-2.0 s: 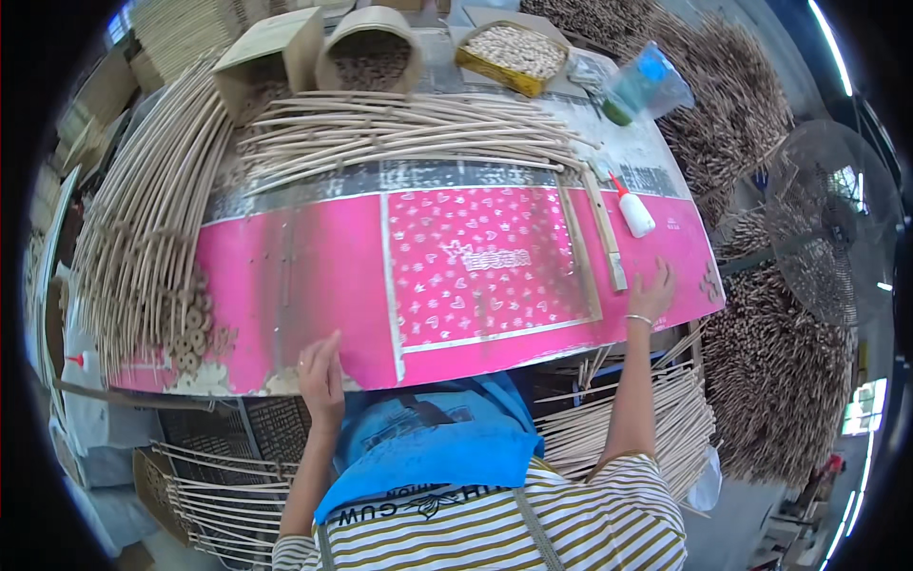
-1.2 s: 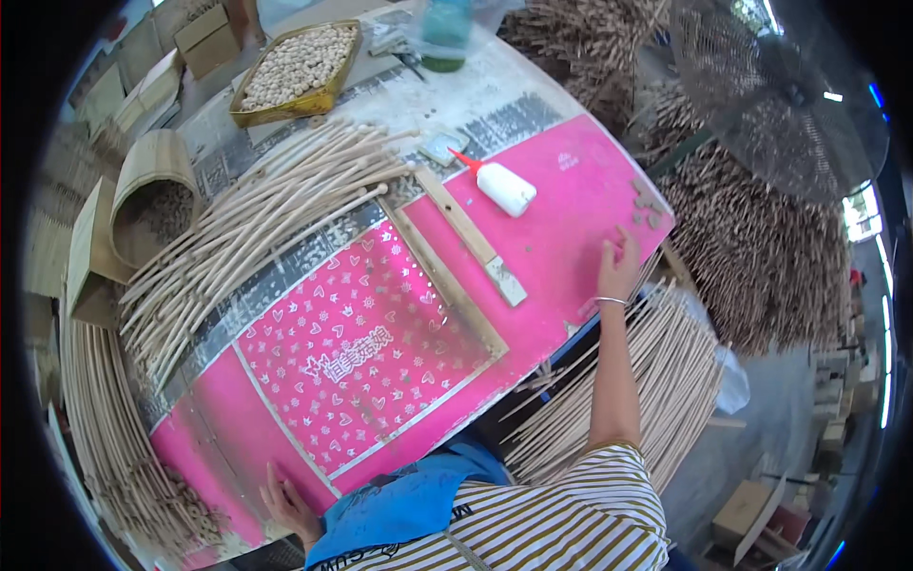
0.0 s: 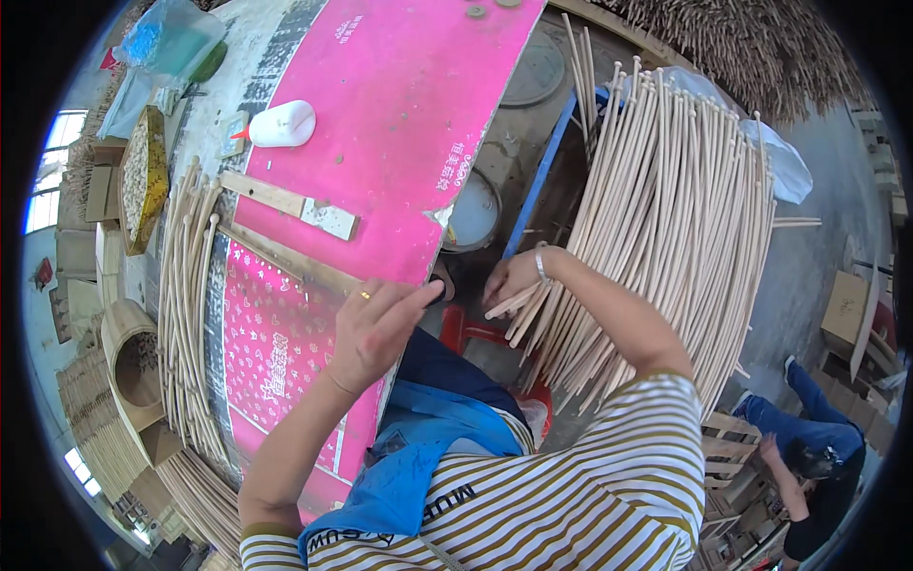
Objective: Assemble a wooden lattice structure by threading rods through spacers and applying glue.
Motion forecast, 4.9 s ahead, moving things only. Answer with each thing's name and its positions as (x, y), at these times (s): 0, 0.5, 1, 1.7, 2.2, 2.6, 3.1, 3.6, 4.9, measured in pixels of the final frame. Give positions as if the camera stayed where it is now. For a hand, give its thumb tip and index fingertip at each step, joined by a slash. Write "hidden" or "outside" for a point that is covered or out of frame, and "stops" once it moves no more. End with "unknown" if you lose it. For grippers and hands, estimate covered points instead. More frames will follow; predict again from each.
white wiping cloth: hidden hidden hidden hidden hidden hidden hidden (545, 180) (239, 271)
left hand: (413, 312)/(434, 282) (440, 317)/(473, 274) (439, 329)/(470, 296) (437, 303)/(464, 272) (468, 292)/(482, 264) (478, 289)/(482, 271) (485, 281)/(482, 267) (423, 368)/(436, 355) (343, 455)/(326, 446)
right hand: (489, 311)/(485, 312) (449, 217)/(450, 205) (455, 225)/(459, 214) (451, 175)/(446, 178) (479, 189)/(471, 196) (491, 196)/(482, 204) (494, 184)/(483, 195) (558, 142)/(545, 138) (260, 221)/(248, 224)

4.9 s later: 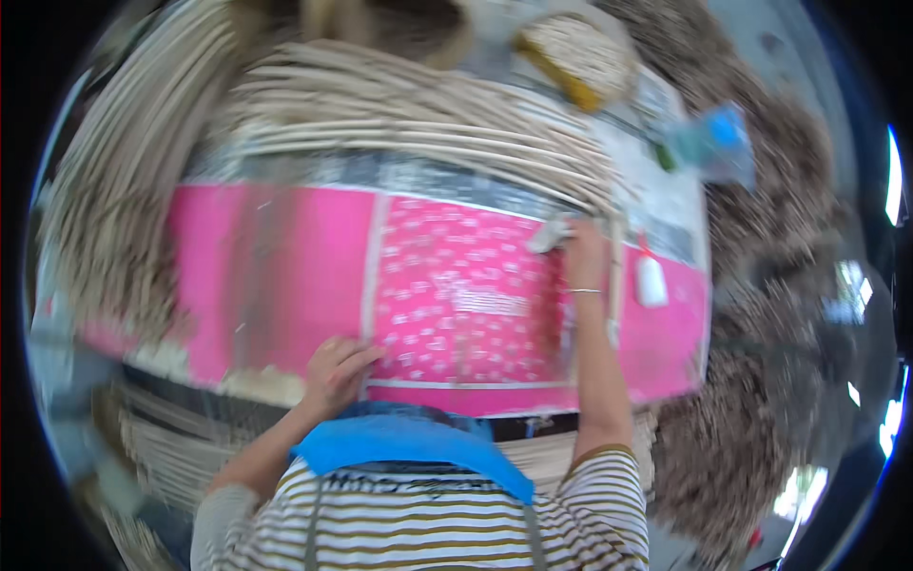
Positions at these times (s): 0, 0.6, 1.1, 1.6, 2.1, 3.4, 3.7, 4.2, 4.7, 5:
white wiping cloth: (551, 236) (324, 362) (186, 365) (524, 434) (609, 395) (644, 376) stops
bunch of ball-tipped wooden rods with spacers: (428, 138) (428, 138) (428, 138) (428, 138) (428, 138) (417, 230) (402, 249) (395, 261) (397, 280) (397, 285)
left hand: (367, 368)/(381, 350) (283, 356)/(283, 333) (199, 376)/(192, 360) (239, 305)/(240, 281) (356, 214)/(369, 160) (396, 243)/(448, 215) (400, 262)/(448, 236) (406, 316)/(447, 291) (403, 354)/(435, 322) (399, 390)/(423, 352)
right hand: (571, 241)/(566, 225) (432, 314)/(417, 292) (272, 307)/(253, 297) (530, 387)/(537, 369) (607, 396)/(621, 371) (573, 272)/(581, 249) (525, 196)/(530, 172) (528, 224)/(517, 203) (502, 244)/(494, 227) (495, 220)/(493, 216)

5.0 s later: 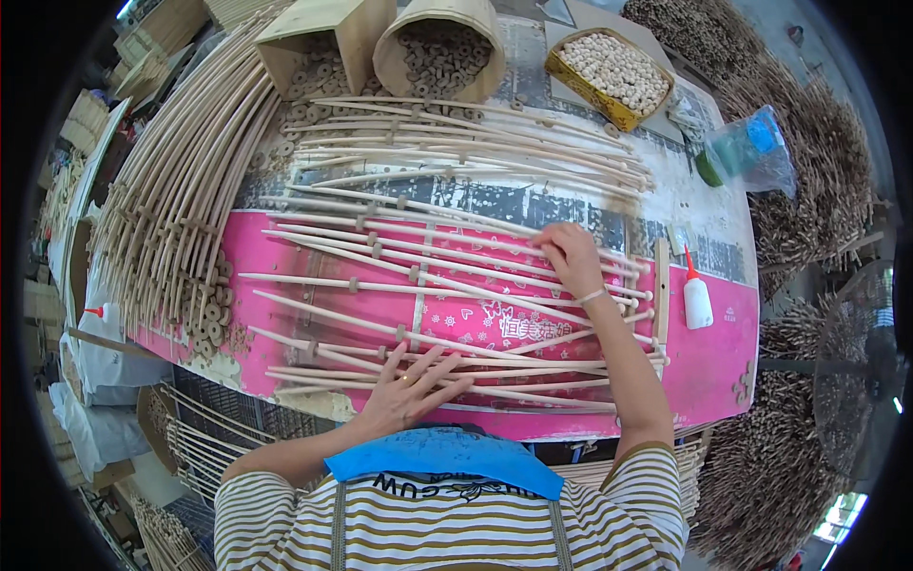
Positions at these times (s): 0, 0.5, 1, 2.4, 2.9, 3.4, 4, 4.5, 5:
bunch of ball-tipped wooden rods with spacers: (449, 310) (455, 302) (445, 314) (468, 295) (466, 295) (466, 294) (469, 295) (467, 298) (472, 290)
left hand: (443, 411)/(468, 376) (413, 401)/(436, 383) (407, 409)/(426, 386) (426, 203)/(451, 189) (434, 211)/(456, 188) (409, 279)/(429, 264) (437, 290)/(431, 279) (429, 348)/(428, 331) (427, 293)/(453, 268)
right hand: (542, 247)/(540, 243) (554, 187)/(549, 174) (537, 186)/(539, 182) (593, 247)/(597, 243) (626, 275)/(628, 266) (624, 299)/(627, 293) (621, 322)/(628, 320) (603, 324)/(609, 312) (632, 306)/(636, 291)

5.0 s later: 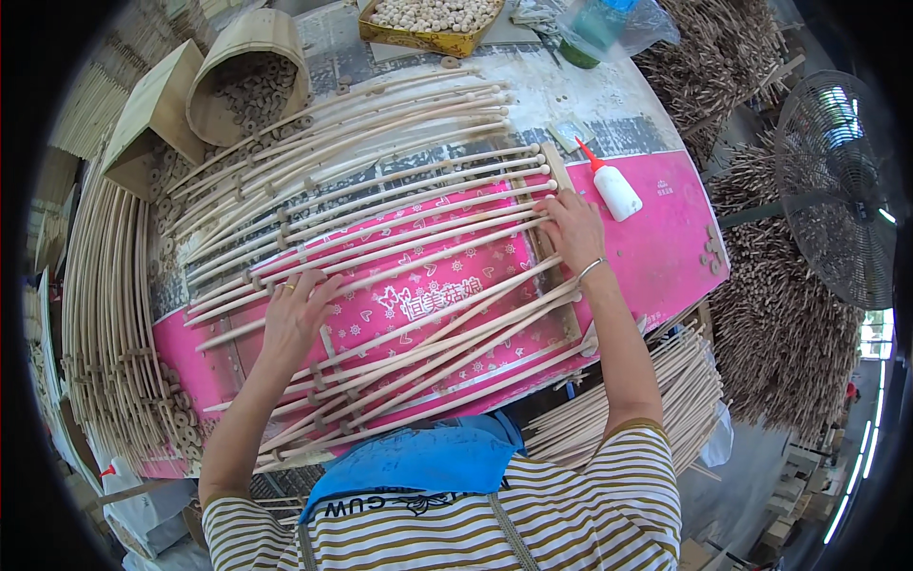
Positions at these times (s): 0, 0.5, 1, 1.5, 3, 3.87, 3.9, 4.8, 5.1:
left hand: (330, 311)/(339, 277) (349, 335)/(355, 306) (346, 311)/(359, 292) (376, 397)/(388, 367) (358, 340)/(368, 310) (352, 351)/(354, 314) (355, 351)/(356, 317) (347, 335)/(365, 304) (376, 388)/(383, 343)
right hand: (546, 224)/(542, 208) (569, 236)/(571, 225) (551, 264)/(552, 249) (517, 272)/(520, 262) (542, 305)/(538, 296) (531, 285)/(526, 275) (530, 286)/(525, 276) (577, 277)/(576, 268) (564, 325)/(565, 309)

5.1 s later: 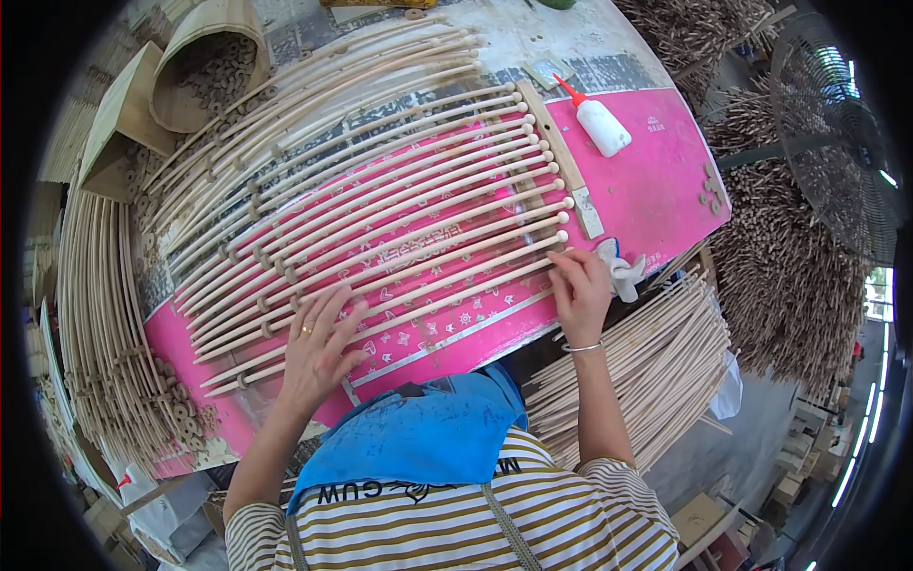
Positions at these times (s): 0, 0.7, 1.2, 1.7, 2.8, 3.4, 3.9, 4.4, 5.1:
white glue bottle with red nozzle: (601, 126) (601, 126) (601, 126) (598, 124) (600, 126) (611, 128) (555, 115) (536, 106) (530, 106)
bunch of ball-tipped wooden rods with spacers: (377, 226) (378, 218) (368, 217) (354, 221) stops
loose bundle of wooden rods with spacers: (302, 100) (302, 100) (302, 100) (302, 100) (292, 103) (288, 93) (273, 95) stops
left hand: (363, 352)/(364, 303) (366, 316)/(383, 285) (359, 307)/(360, 259) (332, 172)/(316, 130) (291, 126)/(303, 77) (300, 124)/(299, 81) (379, 173)/(362, 132) stops
right hand: (557, 269)/(556, 252) (577, 211)/(575, 201) (568, 233)/(571, 217) (597, 132)/(625, 116) (594, 140)/(616, 124) (605, 140)/(621, 124) (556, 132)/(569, 104) (541, 122)/(552, 95) (536, 123)/(544, 94)

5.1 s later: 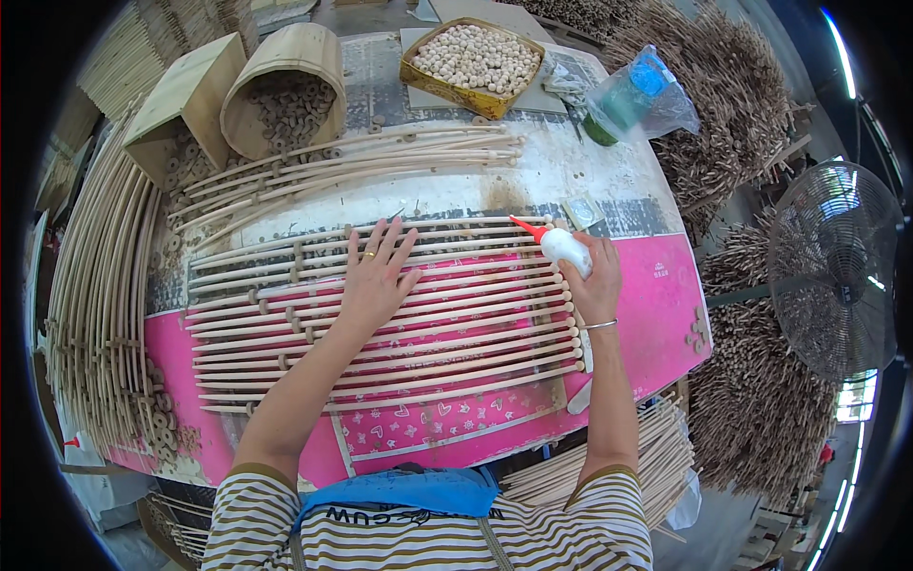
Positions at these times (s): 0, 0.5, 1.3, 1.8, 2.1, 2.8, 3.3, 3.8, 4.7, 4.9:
white glue bottle with red nozzle: (564, 248) (567, 260) (568, 278) (568, 290) (574, 297) (572, 316) (572, 325) (574, 337) (582, 358) (578, 363)

